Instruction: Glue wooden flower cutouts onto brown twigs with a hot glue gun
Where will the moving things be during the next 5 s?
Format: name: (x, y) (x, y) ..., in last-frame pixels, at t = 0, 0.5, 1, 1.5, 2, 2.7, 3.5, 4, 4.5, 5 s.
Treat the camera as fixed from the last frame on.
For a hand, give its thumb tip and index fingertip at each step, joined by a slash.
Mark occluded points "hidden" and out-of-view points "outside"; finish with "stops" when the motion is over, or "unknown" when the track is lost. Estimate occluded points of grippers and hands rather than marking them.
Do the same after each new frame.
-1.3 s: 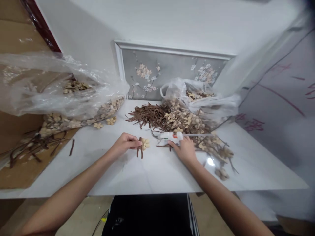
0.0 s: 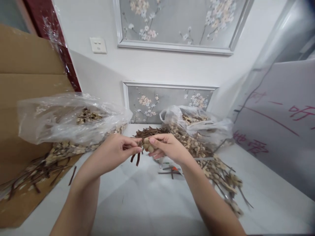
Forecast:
wooden flower with two brown twigs: (146, 146) (146, 143) (146, 144) (146, 142) (149, 141) (152, 138) (157, 135) (158, 135) (154, 187) (154, 187)
right hand: (150, 138)/(144, 142) (149, 134)/(145, 144) (147, 138)/(144, 146) (145, 144)/(146, 150) (148, 141)/(149, 147) (151, 136)/(150, 142) (157, 134)/(153, 140) (158, 137)/(152, 135) (152, 212)/(149, 191) (157, 207)/(154, 183)

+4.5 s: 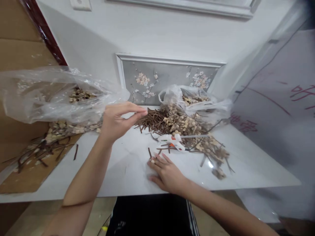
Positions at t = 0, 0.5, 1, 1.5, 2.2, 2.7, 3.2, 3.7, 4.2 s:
wooden flower with two brown twigs: (153, 160) (153, 160) (153, 160) (156, 162) (166, 121) (157, 114) (159, 117) (166, 111) (166, 118)
left hand: (147, 113)/(147, 113) (144, 155)/(153, 154) (146, 162)/(153, 162) (154, 165)/(155, 164) (151, 118)/(152, 121) (155, 116)/(152, 124) (156, 120)/(155, 124) (157, 120)/(162, 118) (164, 117)/(164, 124)
right hand: (151, 178)/(148, 163) (156, 175)/(154, 157) (155, 172)/(153, 161) (157, 171)/(155, 157) (173, 120)/(163, 101) (161, 114)/(155, 104) (159, 113)/(152, 114) (162, 110)/(158, 101) (167, 111)/(163, 92)

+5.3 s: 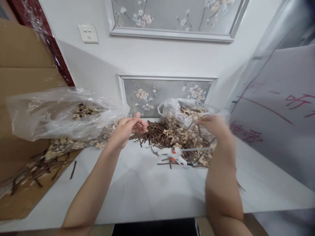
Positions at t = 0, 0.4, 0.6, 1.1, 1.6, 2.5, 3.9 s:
left hand: (141, 114)/(146, 125) (138, 111)/(155, 124) (140, 112)/(157, 125) (140, 113)/(156, 121) (142, 114)/(158, 126) (126, 106)/(147, 110) (129, 114)/(154, 110)

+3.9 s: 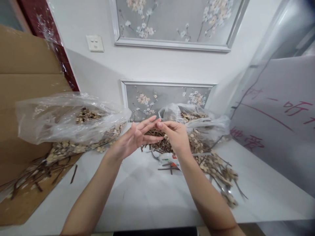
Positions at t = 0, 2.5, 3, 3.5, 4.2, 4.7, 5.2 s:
left hand: (133, 120)/(156, 117) (95, 161)/(106, 143) (63, 158)/(91, 144) (102, 145)/(101, 154) (125, 127)/(132, 128) (146, 138)/(145, 136) unknown

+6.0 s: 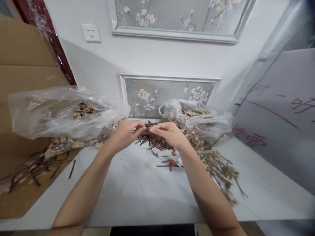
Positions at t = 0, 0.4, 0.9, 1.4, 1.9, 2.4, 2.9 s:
short brown twig: (147, 129) (150, 130) (152, 131) (153, 131) stops
left hand: (145, 127)/(145, 129) (150, 129)/(149, 130) (155, 132)/(153, 133) (155, 131)/(153, 136) (156, 132)/(155, 134) (157, 132)/(154, 136) (155, 133)/(153, 140)
right hand: (151, 129)/(149, 132) (155, 123)/(152, 123) (156, 121)/(154, 122) (155, 121)/(155, 119) (157, 119)/(156, 120) (156, 121)/(159, 118) (160, 119)/(161, 116)

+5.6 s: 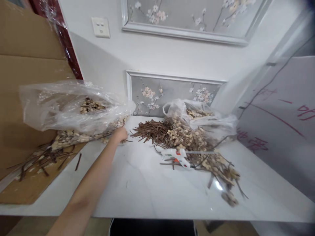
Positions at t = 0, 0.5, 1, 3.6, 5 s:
white hot glue gun: (177, 155) (177, 155) (177, 155) (177, 155) (181, 144)
wooden flower cutout: hidden hidden (137, 136) hidden (141, 127)

